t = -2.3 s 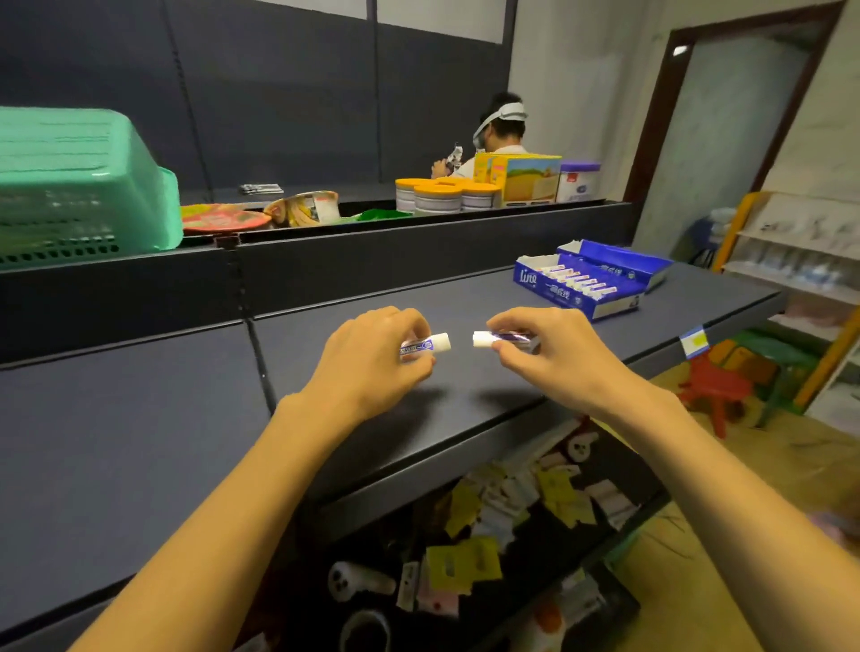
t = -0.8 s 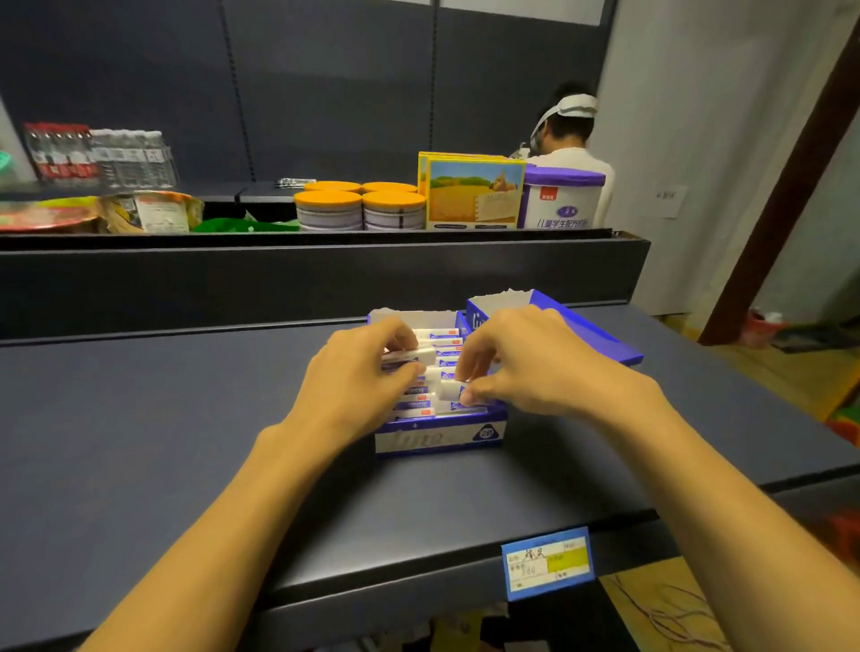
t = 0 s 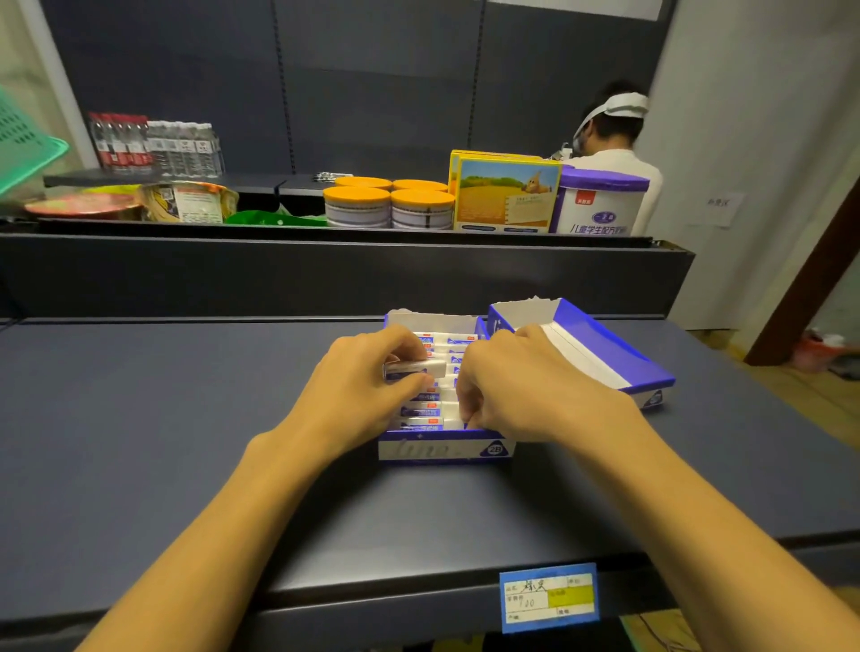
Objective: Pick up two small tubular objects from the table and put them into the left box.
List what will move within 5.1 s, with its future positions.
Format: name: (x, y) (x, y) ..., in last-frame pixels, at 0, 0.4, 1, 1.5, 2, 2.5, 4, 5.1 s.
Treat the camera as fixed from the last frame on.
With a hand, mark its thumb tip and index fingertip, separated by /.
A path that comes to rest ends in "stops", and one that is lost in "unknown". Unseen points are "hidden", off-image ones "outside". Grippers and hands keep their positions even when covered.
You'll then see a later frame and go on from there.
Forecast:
small white tube with blue label: (415, 368) (416, 370) (425, 370) (464, 385) (488, 409) (482, 422) hidden hidden
small white tube with blue label: (457, 421) (464, 417) (474, 408) hidden hidden hidden hidden hidden
left hand: (431, 377)/(423, 354) (435, 378)/(422, 357) (444, 376)/(433, 360) (455, 382)/(465, 369) (482, 401)/(489, 391) (482, 415)/(486, 404) (438, 373)/(439, 366) outside
right hand: (458, 411)/(452, 392) (473, 418)/(463, 402) (468, 326)/(477, 310) (476, 336)/(483, 327) (477, 331)/(490, 324) (479, 333)/(493, 325) (481, 317)/(487, 308) outside

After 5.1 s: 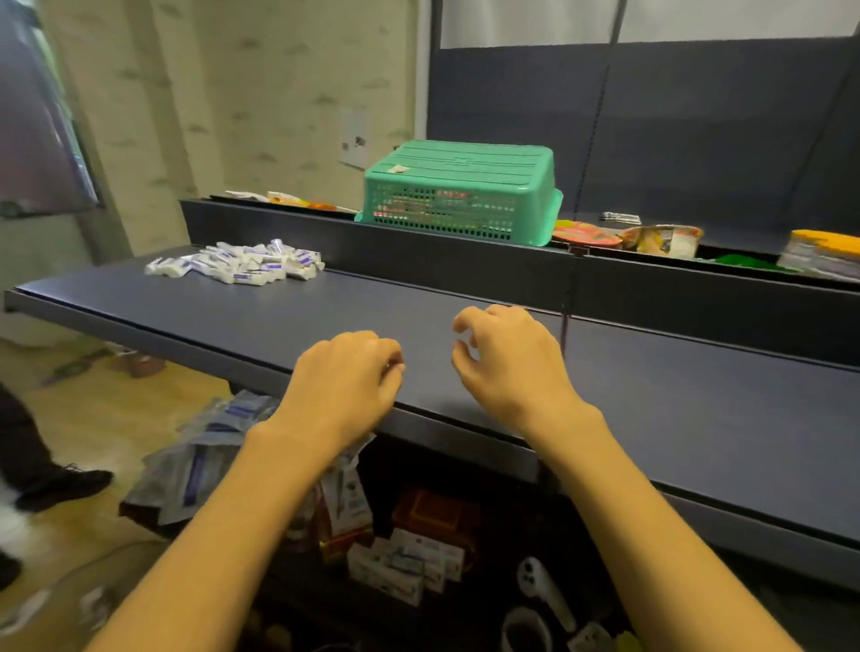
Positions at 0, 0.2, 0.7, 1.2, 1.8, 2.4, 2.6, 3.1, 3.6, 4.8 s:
small white tube with blue label: hidden hidden hidden hidden (207, 255) (220, 270) (242, 275) (366, 316) (580, 357) outside
small white tube with blue label: hidden hidden hidden (231, 273) (230, 279) (240, 274) (262, 281) (381, 327) (654, 379) outside
left hand: (403, 356)/(402, 357) (333, 337)/(336, 338) (191, 276)/(200, 278) (189, 265)/(209, 255) (204, 269)/(216, 265) (216, 276)/(229, 255) (239, 284)/(254, 263) (367, 347)/(386, 314) (597, 377)/(584, 360) outside
right hand: (456, 336)/(453, 319) (378, 326)/(381, 314) (238, 267)/(244, 262) (232, 272)/(244, 267) (232, 277)/(246, 276) (244, 278)/(252, 272) (265, 281)/(273, 281) (381, 322)/(393, 324) (655, 357)/(690, 367) outside

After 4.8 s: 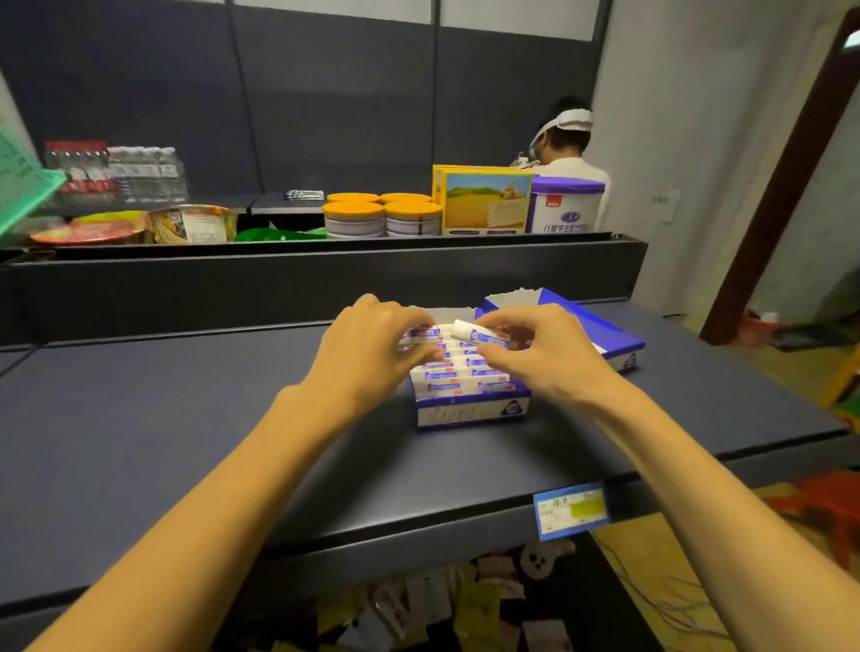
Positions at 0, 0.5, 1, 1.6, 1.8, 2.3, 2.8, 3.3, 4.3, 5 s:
small white tube with blue label: (419, 337) (419, 308) (424, 325) (422, 327) (422, 327) (421, 326) (418, 327) (419, 326) (425, 324) (425, 324)
small white tube with blue label: (480, 335) (485, 292) (475, 278) (477, 284) (476, 288) (473, 295) (467, 310) (466, 314) hidden (380, 365)
left hand: (443, 345)/(433, 316) (424, 317)/(432, 293) (432, 318)/(440, 301) (422, 317)/(423, 314) (422, 321)/(423, 315) (409, 306)/(413, 296) (407, 308)/(396, 304) (406, 307)/(396, 303) (389, 316)/(381, 316) outside
right hand: (475, 344)/(471, 318) (480, 304)/(475, 287) (466, 293)/(461, 280) (465, 299)/(460, 287) (463, 303)/(458, 290) (459, 307)/(454, 296) (454, 321)/(450, 303) (456, 325)/(451, 313) (448, 285)/(437, 268) outside

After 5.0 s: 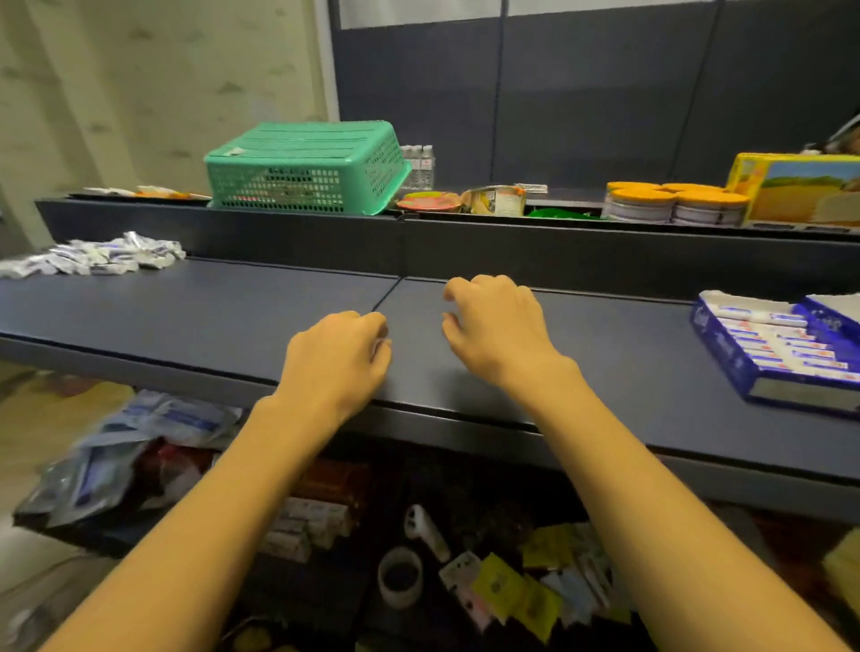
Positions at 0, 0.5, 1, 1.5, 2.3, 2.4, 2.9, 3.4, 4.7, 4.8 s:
small white tube with blue label: hidden hidden hidden hidden (90, 247) (85, 245) (124, 262) (179, 284) (715, 293) (726, 288)
small white tube with blue label: hidden hidden hidden (122, 255) (133, 257) (120, 251) (125, 261) (204, 294) (818, 309) (839, 303)
left hand: (389, 331)/(383, 326) (192, 295)/(201, 288) (89, 266)/(103, 261) (75, 258)/(93, 254) (87, 261)/(94, 257) (81, 259)/(87, 257) (106, 268)/(124, 252) (177, 293)/(181, 276) (731, 304)/(712, 288) (741, 298)/(721, 283)
right hand: (448, 304)/(449, 290) (238, 277)/(247, 268) (129, 247)/(137, 240) (126, 257)/(137, 254) (130, 262)/(148, 258) (122, 257)/(134, 254) (132, 264)/(142, 253) (207, 297)/(221, 283) (789, 318)/(801, 295) (807, 311)/(810, 296)

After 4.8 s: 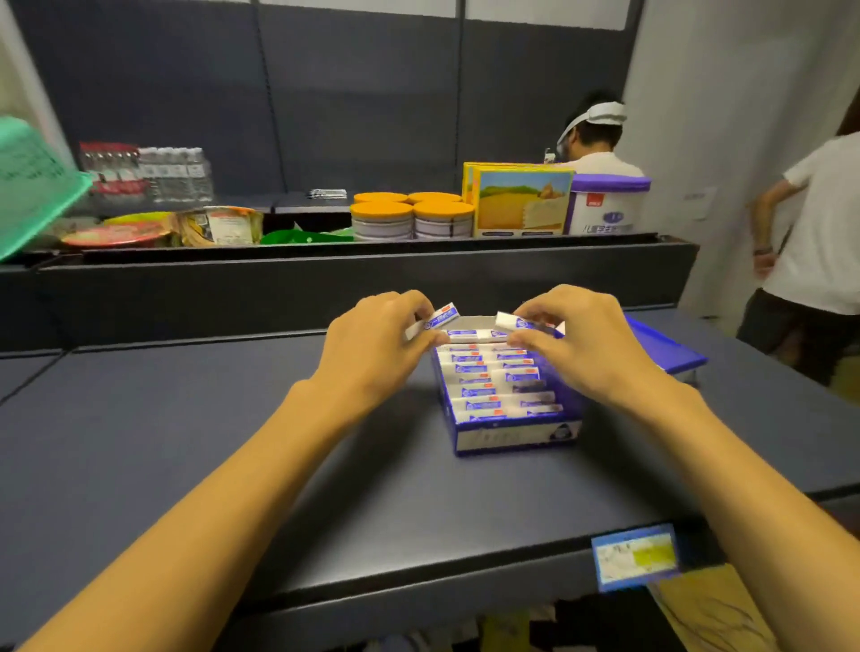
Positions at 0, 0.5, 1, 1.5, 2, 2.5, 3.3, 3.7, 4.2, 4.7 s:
small white tube with blue label: (434, 320) (438, 306) (430, 317) (430, 318) (430, 318) (446, 312) (504, 333) (507, 333) (509, 338) hidden
small white tube with blue label: (525, 324) (488, 319) (469, 332) (461, 332) (459, 332) (464, 331) hidden hidden hidden hidden
left hand: (447, 331)/(431, 314) (442, 308)/(427, 299) (435, 316)/(419, 308) (436, 318)/(416, 309) (437, 319)/(417, 309) (453, 317)/(441, 304) (521, 338)/(510, 323) (517, 334)/(507, 321) (495, 328)/(486, 312) (348, 345)/(344, 331)
right hand: (504, 336)/(508, 316) (475, 322)/(470, 307) (458, 339)/(458, 322) (454, 344)/(454, 325) (457, 340)/(453, 323) (516, 299)/(513, 288) (523, 301)/(528, 292) (522, 301)/(526, 292) (520, 297)/(520, 292) (403, 300)/(391, 286)

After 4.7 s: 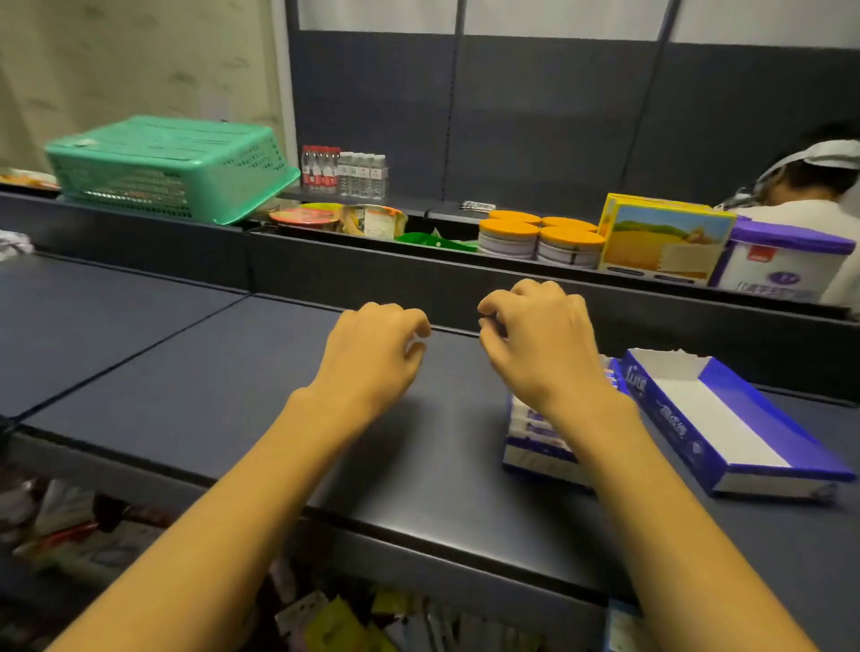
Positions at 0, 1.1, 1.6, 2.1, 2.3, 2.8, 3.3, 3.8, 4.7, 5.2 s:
small white tube with blue label: hidden hidden hidden hidden hidden outside outside outside outside (235, 339)
small white tube with blue label: hidden hidden hidden outside outside outside outside outside outside (262, 372)
left hand: (425, 338)/(428, 326) outside outside outside outside outside outside outside outside (232, 358)/(238, 335)
right hand: (479, 311)/(475, 297) outside outside outside outside outside outside outside outside (240, 382)/(267, 370)

